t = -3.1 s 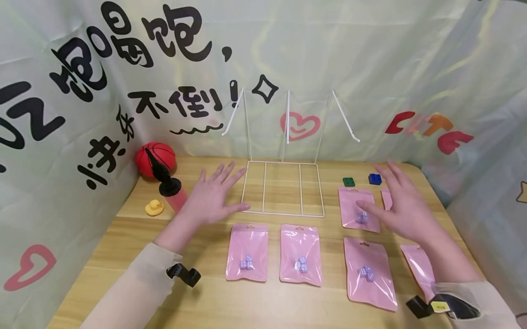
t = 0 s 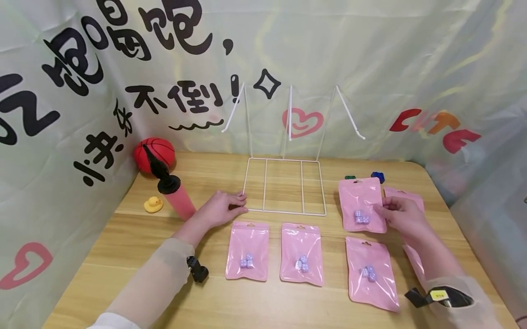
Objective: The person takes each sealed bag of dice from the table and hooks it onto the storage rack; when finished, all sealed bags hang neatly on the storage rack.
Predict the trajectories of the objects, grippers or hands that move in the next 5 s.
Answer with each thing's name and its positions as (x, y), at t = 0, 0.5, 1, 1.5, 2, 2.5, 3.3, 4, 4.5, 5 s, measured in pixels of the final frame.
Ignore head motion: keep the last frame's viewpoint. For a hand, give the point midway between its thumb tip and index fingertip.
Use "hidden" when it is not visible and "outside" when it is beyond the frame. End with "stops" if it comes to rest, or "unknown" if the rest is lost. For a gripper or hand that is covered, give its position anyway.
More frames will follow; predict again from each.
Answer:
pink sealed bag of dice: (362, 205) (370, 195) (372, 190) (368, 177) (359, 169) (353, 161) (346, 142) (340, 128) stops
right hand: (381, 207) (388, 204) (391, 200) (386, 185) (378, 176) (371, 169) (362, 148) (356, 134) (366, 135) (393, 154)

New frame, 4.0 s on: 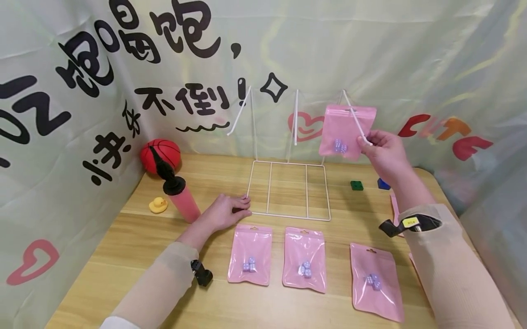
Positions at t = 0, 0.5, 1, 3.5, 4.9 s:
pink sealed bag of dice: (396, 209) (396, 209) (396, 209) (410, 211) (406, 189)
right hand: (363, 138) (373, 140) (400, 159) (432, 213) (419, 193)

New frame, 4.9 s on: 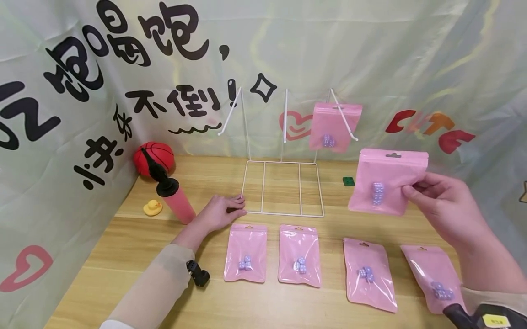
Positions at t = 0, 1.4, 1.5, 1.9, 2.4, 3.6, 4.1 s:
pink sealed bag of dice: (387, 182) (349, 166) (348, 164) (345, 159) (341, 151) (341, 142) (341, 142)
right hand: (404, 187) (366, 169) (365, 168) (361, 163) (358, 154) (369, 157) (392, 187)

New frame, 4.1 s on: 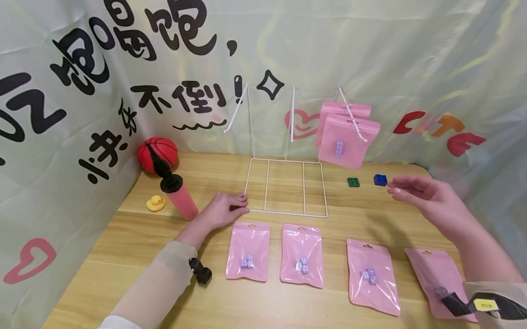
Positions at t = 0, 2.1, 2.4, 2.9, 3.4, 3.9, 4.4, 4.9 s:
pink sealed bag of dice: (439, 282) (441, 281) (441, 265) (425, 230) (409, 211) (388, 201) (368, 193) (349, 186)
right hand: (399, 189) (458, 273) (464, 263) (449, 234) (430, 216) (406, 201) (382, 194) (360, 186)

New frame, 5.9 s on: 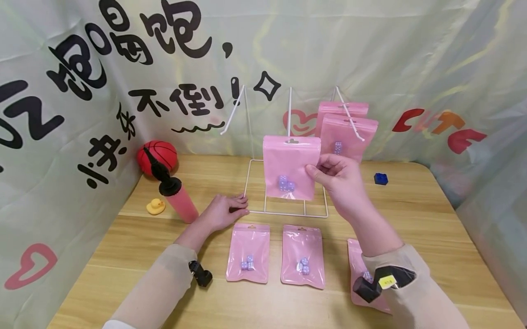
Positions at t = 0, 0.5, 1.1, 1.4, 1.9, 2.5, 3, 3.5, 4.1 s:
pink sealed bag of dice: (291, 168) (288, 164) (290, 147) (291, 140) (292, 133) stops
right hand: (311, 168) (308, 163) (307, 147) (309, 140) (312, 131) (315, 135) (325, 159) (347, 185) (382, 207)

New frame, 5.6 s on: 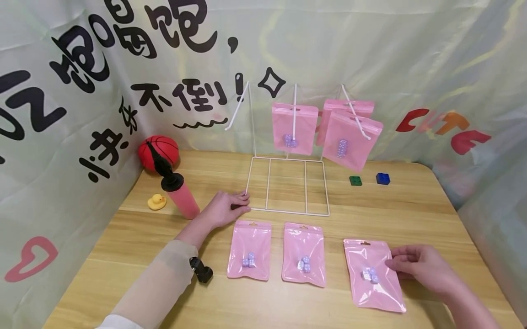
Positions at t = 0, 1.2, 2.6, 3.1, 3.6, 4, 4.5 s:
pink sealed bag of dice: (373, 274) (378, 230) (314, 180) (296, 170) (297, 164) (298, 156) (299, 145)
right hand: (395, 261) (401, 221) (339, 171) (319, 162) (317, 158) (317, 150) (317, 141)

